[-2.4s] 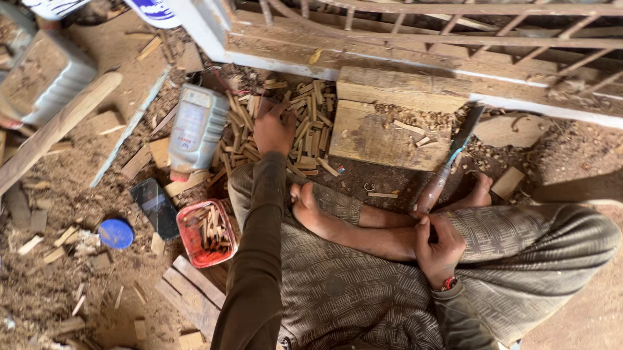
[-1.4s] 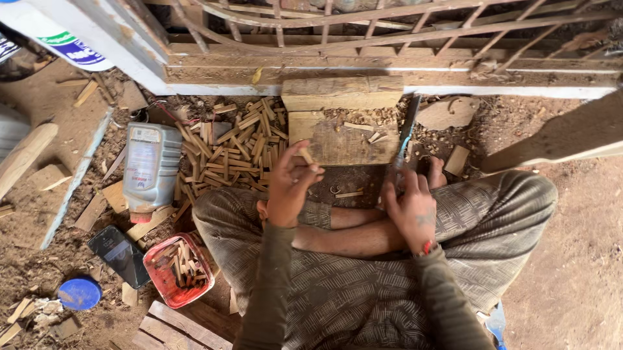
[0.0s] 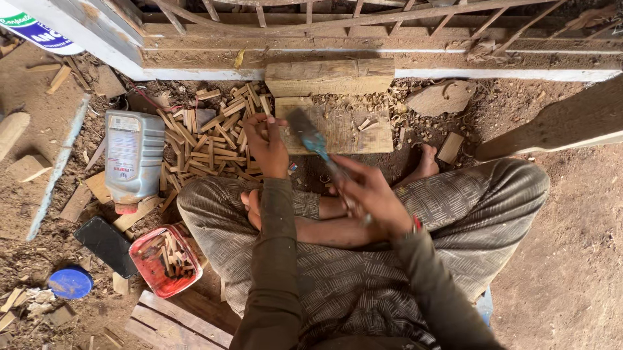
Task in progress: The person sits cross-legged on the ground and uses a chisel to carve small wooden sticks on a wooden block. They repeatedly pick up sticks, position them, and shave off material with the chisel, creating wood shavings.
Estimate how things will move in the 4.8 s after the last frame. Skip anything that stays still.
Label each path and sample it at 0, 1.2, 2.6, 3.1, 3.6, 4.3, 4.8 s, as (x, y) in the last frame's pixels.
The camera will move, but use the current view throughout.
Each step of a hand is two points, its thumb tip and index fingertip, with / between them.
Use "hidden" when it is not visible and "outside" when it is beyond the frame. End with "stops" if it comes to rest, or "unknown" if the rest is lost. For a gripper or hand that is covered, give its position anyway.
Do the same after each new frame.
wide chisel with blue-painted blade and wooden handle: (323, 156) (419, 171) (352, 104) (361, 113) (438, 104) (413, 129) (401, 120)
small pale wooden stick: (266, 107) (277, 108) (245, 116) (250, 116) (253, 113) (260, 110) (268, 111)
small brown wooden stick: (266, 107) (277, 107) (247, 116) (251, 115) (255, 112) (262, 109) (271, 110)
left hand: (269, 118)/(265, 115) (279, 122)/(275, 116) (253, 128)/(251, 124) (255, 126)/(254, 123) (260, 124)/(260, 122) (267, 123)/(265, 120) (276, 122)/(275, 120)
right hand: (341, 184)/(334, 158) (416, 204)/(428, 177) (393, 116)/(371, 105) (401, 112)/(383, 107) (475, 96)/(452, 96) (450, 146)/(430, 133) (447, 121)/(433, 117)

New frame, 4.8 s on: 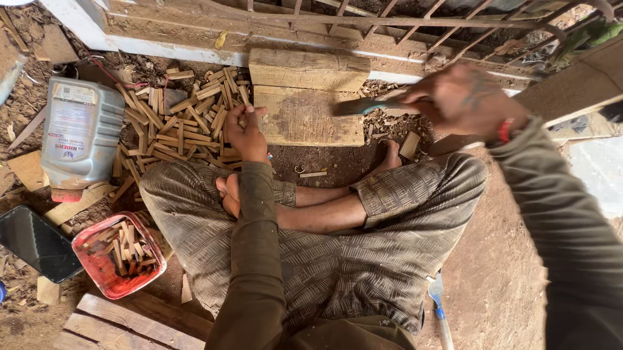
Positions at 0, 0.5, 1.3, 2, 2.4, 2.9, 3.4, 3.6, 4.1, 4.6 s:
wide chisel with blue-painted blade and wooden handle: (382, 105) (365, 109) (381, 189) (379, 180) (377, 179) (378, 180) (379, 179) (379, 179) (378, 188) (372, 197)
small pale wooden stick: (244, 96) (274, 102) (308, 107) (320, 105) stops
small brown wooden stick: (244, 96) (272, 102) (302, 107) (307, 114) (310, 119) (305, 112) (308, 92) (312, 94) (305, 99) (305, 99)
left hand: (250, 109)/(248, 107) (275, 114)/(271, 110) (305, 119)/(301, 115) (309, 113)/(305, 92) (310, 123)/(305, 96) (313, 122)/(306, 113) (307, 100)/(305, 97) (314, 96)/(309, 93) (361, 165)/(354, 150) (384, 219)/(376, 199)
right hand: (422, 105)/(409, 102) (413, 120)/(398, 102) (370, 222)/(367, 202) (374, 207)/(366, 193) (375, 204)/(366, 194) (378, 203)/(366, 193) (379, 202)/(367, 193) (379, 202)/(367, 194) (376, 211)/(365, 201) (370, 221)/(360, 209)

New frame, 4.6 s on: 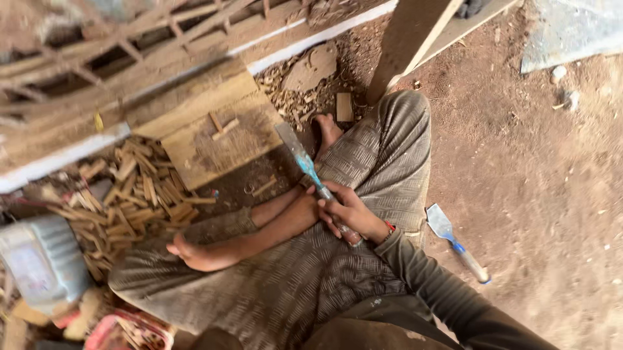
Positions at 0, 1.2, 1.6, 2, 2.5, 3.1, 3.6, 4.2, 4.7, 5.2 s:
wide chisel with blue-painted blade and wooden handle: (313, 176) (311, 165) (315, 150) (316, 147) (316, 160) (315, 163) (312, 162) (310, 162) stops
small pale wooden stick: (226, 129) (226, 129) (226, 129) (226, 129) (232, 121) (235, 120) (231, 122) stops
left hand: (271, 212)/(252, 199) (246, 139)/(241, 135) (287, 86)/(260, 73) (267, 120)/(271, 113) (222, 130)/(218, 121) (229, 129)/(223, 121) (235, 128)/(222, 114) (237, 126)/(226, 114) (232, 128)/(217, 113) (226, 123)/(217, 122)
right hand: (321, 200)/(310, 192) (318, 187)/(307, 181) (320, 177)/(308, 167) (323, 175)/(310, 163) (325, 184)/(318, 166) (325, 187)/(318, 169) (322, 186)/(314, 170) (318, 188)/(311, 168) stops

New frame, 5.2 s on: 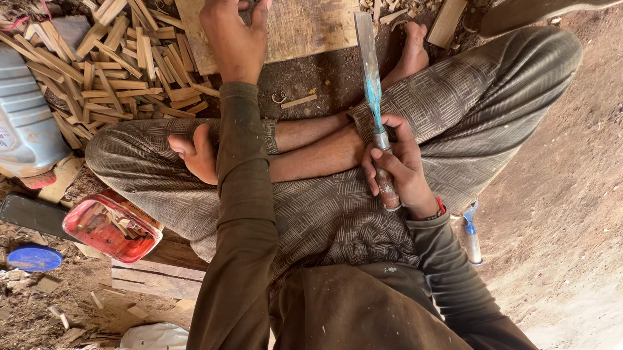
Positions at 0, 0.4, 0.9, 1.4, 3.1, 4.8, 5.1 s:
wide chisel with blue-painted blade and wooden handle: (376, 109) (375, 109) (374, 110) (370, 111) (322, 84) (343, 104) (355, 105)
left hand: outside outside (286, 5)/outside (284, 5)/outside unknown
right hand: (375, 151)/(375, 119) (374, 151)/(375, 120) (374, 153)/(374, 120) (371, 152)/(369, 124) (332, 134)/(337, 100) (355, 158)/(361, 123) (364, 160)/(371, 124)

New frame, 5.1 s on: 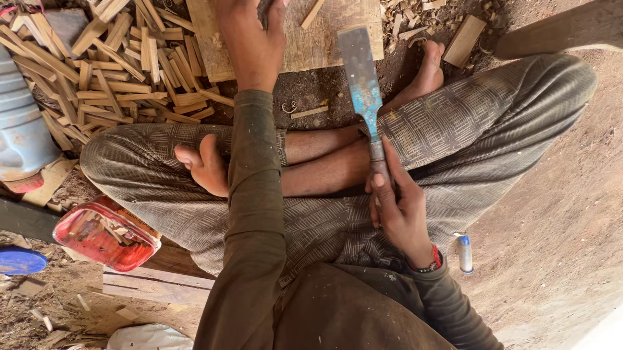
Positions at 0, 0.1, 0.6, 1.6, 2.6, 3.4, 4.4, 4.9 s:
wide chisel with blue-painted blade and wooden handle: (371, 120) (374, 118) (377, 115) (375, 116) (376, 115) (375, 112) (375, 113) (359, 108)
small brown wooden stick: (312, 14) (312, 14) (312, 14) (312, 14) (300, 3) (292, 1) outside outside
right hand: (377, 178)/(385, 139) (380, 176)/(389, 137) (384, 175)/(391, 135) (383, 173)/(387, 133) (383, 174)/(388, 133) (383, 172)/(386, 131) (382, 172)/(386, 132) (366, 169)/(374, 127)

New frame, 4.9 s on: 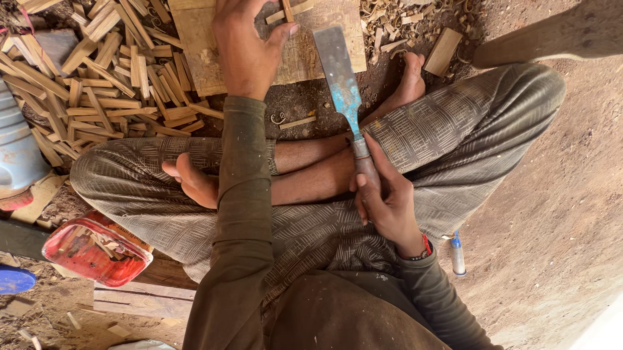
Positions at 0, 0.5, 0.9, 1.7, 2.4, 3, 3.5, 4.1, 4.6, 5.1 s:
wide chisel with blue-painted blade and wooden handle: (351, 118) (327, 101) (326, 100) (328, 97) (320, 94) (321, 84) (309, 80) (309, 85) (314, 89) (343, 99)
small brown wooden stick: (288, 11) (290, 7) (288, 7) (289, 4) outside outside outside outside outside (284, 5)
left hand: (296, 22)/outside (289, 22)/outside (289, 25)/outside (288, 21)/outside (282, 17)/outside (286, 15)/outside (283, 21)/outside (279, 26)/outside (282, 28)/outside (291, 24)/outside
right hand: (360, 177)/(367, 136) (337, 161)/(344, 120) (337, 158)/(343, 119) (339, 157)/(347, 118) (334, 152)/(340, 114) (338, 147)/(343, 110) (325, 141)/(332, 106) (323, 139)/(324, 97) (322, 129)/(322, 85) (364, 149)/(348, 111)

